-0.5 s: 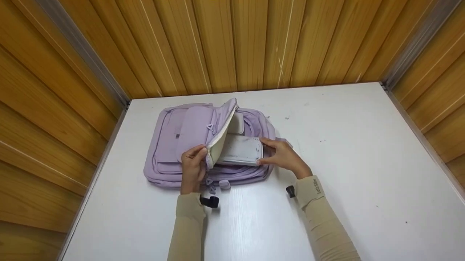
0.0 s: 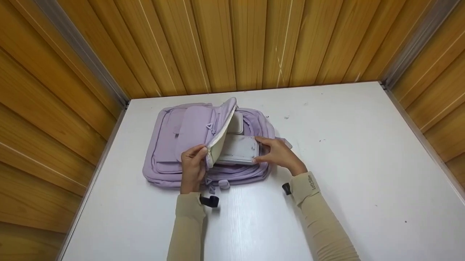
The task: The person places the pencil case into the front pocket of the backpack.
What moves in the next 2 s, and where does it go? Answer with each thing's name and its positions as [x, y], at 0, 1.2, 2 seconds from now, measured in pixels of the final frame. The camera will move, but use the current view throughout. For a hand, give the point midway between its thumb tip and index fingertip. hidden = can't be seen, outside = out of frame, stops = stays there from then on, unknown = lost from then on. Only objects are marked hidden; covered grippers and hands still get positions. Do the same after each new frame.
right hand: [258, 151] [242, 150] [238, 149]

